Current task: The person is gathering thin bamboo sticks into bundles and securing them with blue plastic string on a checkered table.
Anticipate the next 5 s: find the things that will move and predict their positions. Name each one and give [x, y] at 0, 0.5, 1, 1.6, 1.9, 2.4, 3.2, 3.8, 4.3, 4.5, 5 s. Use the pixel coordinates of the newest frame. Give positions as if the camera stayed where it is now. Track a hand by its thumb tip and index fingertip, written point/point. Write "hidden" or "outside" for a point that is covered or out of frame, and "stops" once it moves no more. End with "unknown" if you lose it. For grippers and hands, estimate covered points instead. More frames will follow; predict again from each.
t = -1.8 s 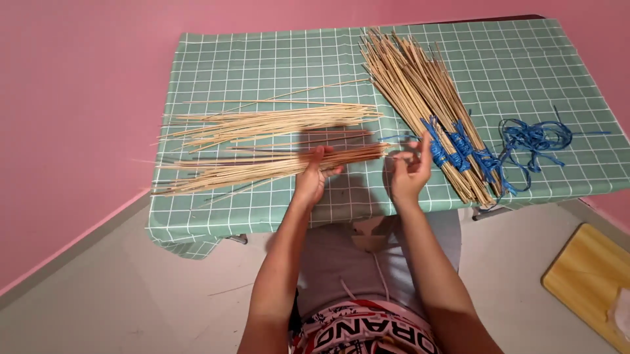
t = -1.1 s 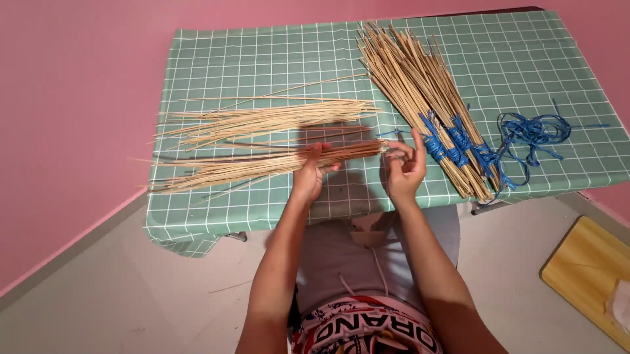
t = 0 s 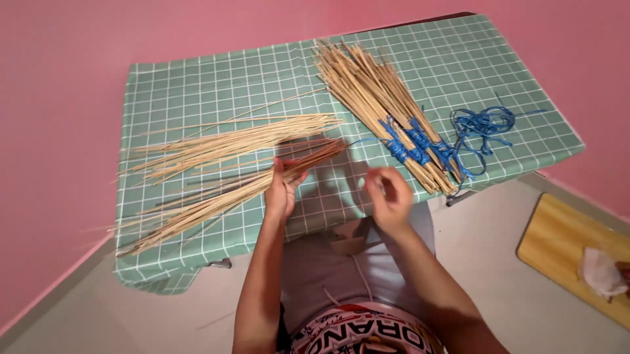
bundle of thin bamboo sticks: [236, 196] [234, 193] [234, 191] [237, 194] [240, 192] [219, 194] [245, 168] [236, 173] [242, 158] [244, 160] [255, 159]
length of blue plastic string: [472, 138] [472, 138] [472, 138] [470, 136] [472, 106] [368, 87] [332, 146] [318, 143] [319, 159] [316, 152] [337, 162]
tangle of blue plastic string: [487, 122] [487, 122] [487, 122] [487, 122] [482, 101] [483, 91] [448, 107] [439, 117] [439, 115] [427, 131] [429, 123]
left hand: [273, 162]/[290, 163] [271, 160]/[289, 163] [271, 159]/[289, 162] [272, 161]/[287, 165] [271, 161]/[287, 166] [270, 158]/[291, 160] [293, 144]/[312, 153] [264, 135]/[286, 138] [285, 143]/[300, 155] [278, 130]/[295, 139] [301, 139]/[317, 151]

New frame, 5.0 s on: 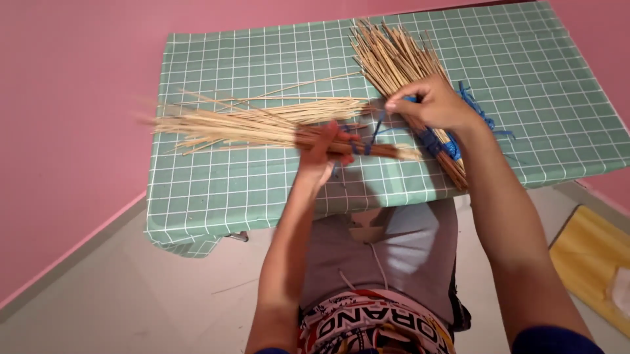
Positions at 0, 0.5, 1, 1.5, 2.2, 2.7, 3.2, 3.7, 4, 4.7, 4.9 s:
bundle of thin bamboo sticks: [283, 136] [291, 129] [271, 138] [252, 143] [245, 134] [251, 108] [239, 131] [242, 128] [236, 143] [254, 145] [279, 142]
length of blue plastic string: [367, 147] [351, 159] [348, 129] [348, 125] [341, 136] [356, 155] [328, 116] [346, 133] [335, 129] [341, 144] [347, 155]
tangle of blue plastic string: [476, 113] [479, 126] [479, 132] [468, 138] [450, 141] stops
left hand: [332, 120]/[346, 133] [329, 124]/[342, 142] [310, 110]/[331, 123] [311, 110]/[328, 119] [310, 114]/[323, 125] [340, 121]/[348, 139] [292, 98]/[310, 112] [316, 110]/[331, 125] [301, 110]/[320, 124] [302, 120]/[321, 135] [315, 125]/[331, 144]
right hand: [385, 113]/[377, 110] [372, 131]/[370, 136] [366, 155]/[355, 155] [361, 180]/[353, 181] [355, 171]/[346, 168] [377, 124]/[372, 132] [356, 154]/[345, 151] [348, 176]/[339, 171] [351, 149]/[344, 151] [363, 151]/[357, 150] [369, 148]/[365, 146]

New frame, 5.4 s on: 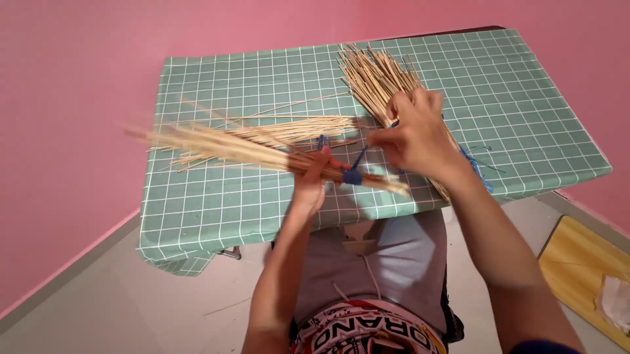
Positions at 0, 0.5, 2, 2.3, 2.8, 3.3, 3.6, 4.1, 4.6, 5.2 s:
bundle of thin bamboo sticks: [276, 158] [273, 158] [284, 131] [280, 139] [266, 151] [263, 162] [261, 158] [264, 154] [262, 161] [263, 162]
length of blue plastic string: [352, 176] [354, 175] [358, 152] [355, 154] [343, 166] [336, 170] [337, 170] [325, 149] [345, 173] [348, 174]
left hand: [324, 148]/[338, 165] [328, 149]/[342, 164] [352, 180]/[352, 171] [349, 172]/[348, 167] [338, 170]/[336, 158] [332, 165]/[319, 147] [333, 166]/[317, 144] [338, 169]/[333, 154] [341, 174]/[315, 159] [335, 167]/[278, 153]
right hand: [373, 135]/[377, 139] [364, 153]/[363, 151] [368, 127]/[371, 130] [360, 136]/[365, 138] [347, 154]/[350, 153] [336, 148]/[326, 146] [342, 153]/[325, 155] [328, 168]/[314, 161] [340, 131]/[340, 132] [346, 131]/[345, 127]

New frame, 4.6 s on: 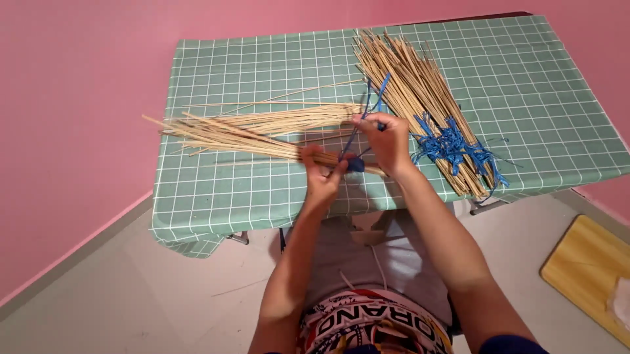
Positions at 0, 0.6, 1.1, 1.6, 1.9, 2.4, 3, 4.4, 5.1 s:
bundle of thin bamboo sticks: [273, 148] [273, 149] [265, 142] [273, 145] [262, 177] [261, 169] [273, 163] [270, 153] [273, 147]
length of blue plastic string: [355, 162] [359, 164] [349, 160] [350, 157] [347, 146] [356, 149] [343, 140] [356, 153] [360, 167]
left hand: [352, 164]/[326, 148] [346, 156]/[289, 140] [327, 145]/[276, 149] [323, 145]/[318, 148] [323, 138]/[330, 149] [348, 151]/[326, 165] [331, 133]/[316, 150] [352, 144]/[333, 158] [350, 147]/[333, 164]
right hand: [353, 120]/[353, 120] [359, 119]/[358, 116] [354, 111]/[355, 108] [349, 114]/[350, 108] [344, 114]/[347, 109] [350, 119]/[343, 116] [374, 147]/[387, 135] [354, 139]/[354, 136] [353, 149]/[355, 142]

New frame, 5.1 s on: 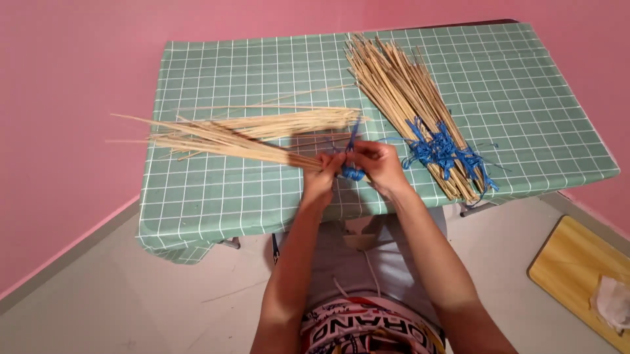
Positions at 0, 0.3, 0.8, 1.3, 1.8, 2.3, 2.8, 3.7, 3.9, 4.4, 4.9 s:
bundle of thin bamboo sticks: [264, 151] [265, 150] [260, 146] [256, 137] [256, 142] [267, 155] [274, 137] [375, 103] [397, 119] [391, 115] [391, 115]
length of blue plastic string: [352, 172] [352, 169] [356, 168] [356, 169] [348, 168] [342, 154] [349, 164] [400, 163] [405, 156] [414, 152] [414, 152]
left hand: [342, 151]/[325, 169] [343, 145]/[325, 164] [355, 148]/[334, 165] [355, 146]/[333, 164] [344, 140]/[322, 163] [325, 137]/[314, 158] [339, 137]/[330, 152] [350, 147]/[351, 135] [324, 147]/[327, 145] [304, 150]/[308, 150] [310, 151]/[315, 149]
right hand: [345, 153]/[347, 147] [345, 156]/[347, 150] [358, 147]/[354, 138] [359, 156]/[352, 143] [359, 147]/[371, 120] [376, 151]/[387, 125] [377, 164]/[380, 144] [400, 166]/[398, 149] [409, 165]/[404, 142] [385, 171]/[381, 149] [361, 165]/[363, 166]

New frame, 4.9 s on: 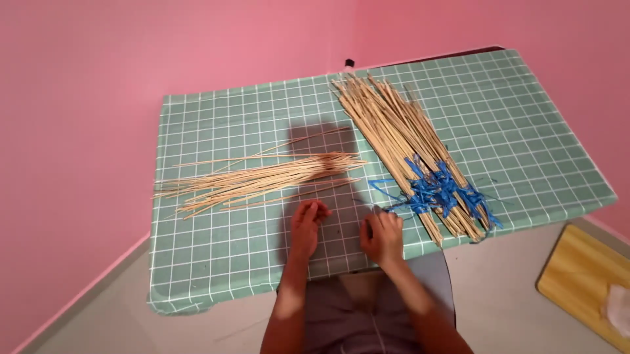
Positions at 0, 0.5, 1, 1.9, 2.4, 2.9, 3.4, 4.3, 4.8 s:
small bunch of thin bamboo sticks: [266, 177] [266, 177] [265, 184] [281, 202] [285, 219] [299, 211] [288, 217] stops
left hand: [312, 206]/[316, 202] [317, 204]/[318, 199] [315, 202]/[316, 197] [295, 203]/[295, 187] [276, 200]/[291, 210] [271, 203]/[288, 209] [290, 199]/[307, 213] [293, 198]/[316, 209] [292, 197]/[316, 209]
right hand: [363, 220]/[365, 221] [344, 197]/[344, 191] [340, 178]/[335, 172] [378, 200]/[363, 195] [374, 215]/[373, 190] [385, 212]/[409, 181] [377, 216]/[370, 190] [357, 188]/[355, 182] [353, 185]/[352, 186]

